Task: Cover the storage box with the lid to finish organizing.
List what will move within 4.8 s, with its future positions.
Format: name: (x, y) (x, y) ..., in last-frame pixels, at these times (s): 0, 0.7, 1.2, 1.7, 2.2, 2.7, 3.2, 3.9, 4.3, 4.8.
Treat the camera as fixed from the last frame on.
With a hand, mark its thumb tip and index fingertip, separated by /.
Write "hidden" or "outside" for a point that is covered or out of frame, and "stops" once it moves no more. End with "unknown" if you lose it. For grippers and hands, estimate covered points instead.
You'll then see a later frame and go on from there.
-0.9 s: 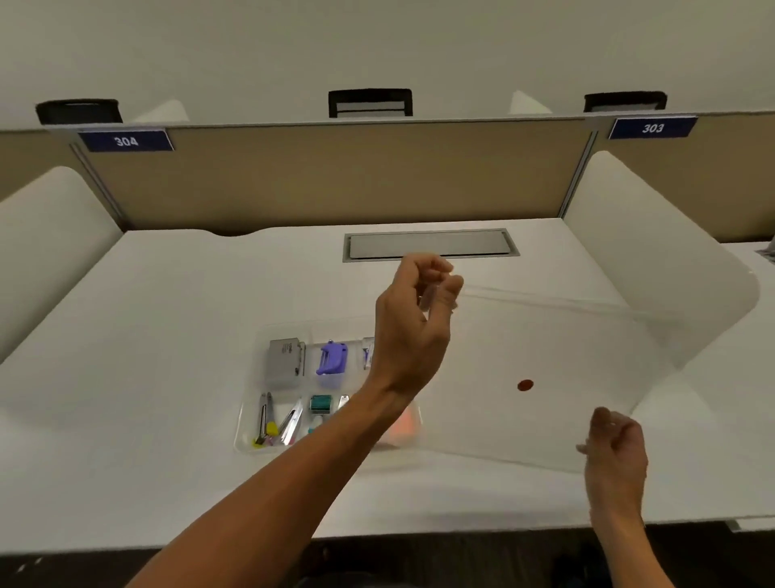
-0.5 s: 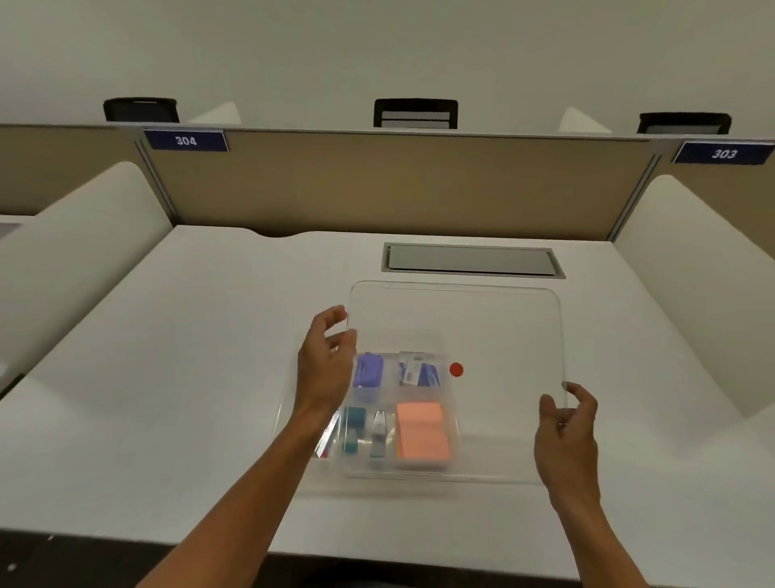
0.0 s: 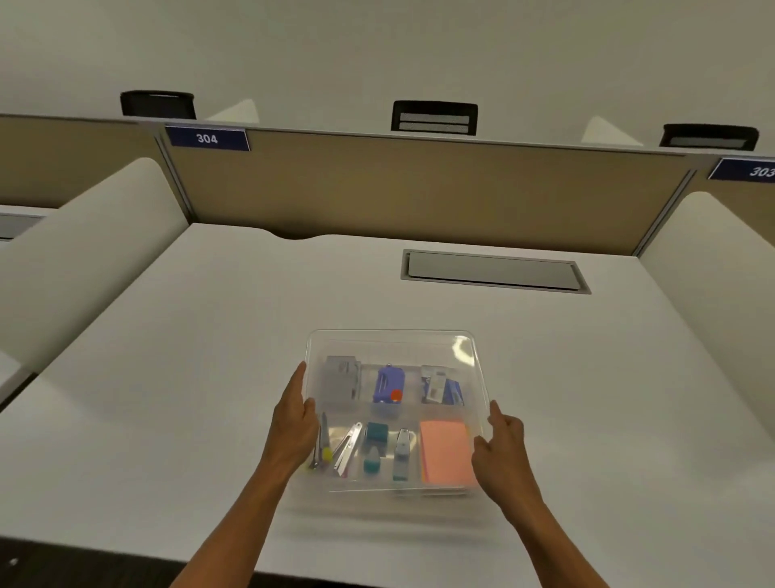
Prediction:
left hand: (319, 393)/(309, 362) (327, 402)/(313, 370) (362, 423)/(338, 379) (366, 424)/(341, 378) (375, 436)/(345, 380) (376, 387)/(347, 341) (375, 387)/(348, 344) (372, 381)/(355, 346) (364, 419)/(343, 378) (363, 405)/(342, 371)
right hand: (477, 437)/(492, 400) (453, 436)/(483, 406) (428, 430)/(450, 389) (426, 431)/(457, 389) (423, 430)/(457, 388) (423, 386)/(457, 346) (419, 386)/(455, 352) (419, 386)/(445, 357) (415, 429)/(451, 381) (417, 425)/(453, 383)

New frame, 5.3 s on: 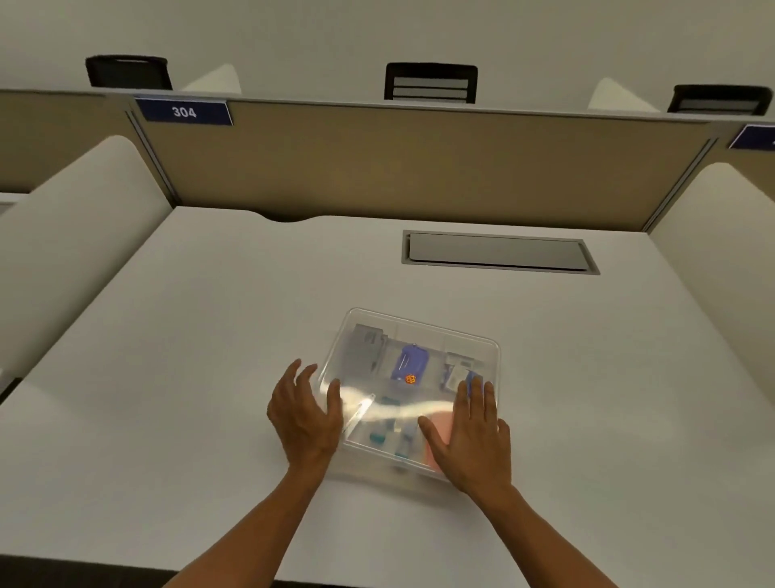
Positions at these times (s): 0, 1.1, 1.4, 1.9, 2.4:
clear plastic lid with a round sticker: (409, 384) (420, 397) (423, 409) (419, 403) (420, 402)
clear storage box of stationery: (406, 399) (419, 408) (420, 421) (416, 415) (417, 414)
left hand: (336, 383)/(314, 368) (355, 413)/(324, 392) (357, 416)/(334, 391) (355, 405)/(340, 378) (366, 378)/(344, 350)
right hand: (425, 417)/(467, 380) (409, 498)/(439, 437) (426, 483)/(438, 433) (434, 461)/(476, 416) (434, 450)/(477, 401)

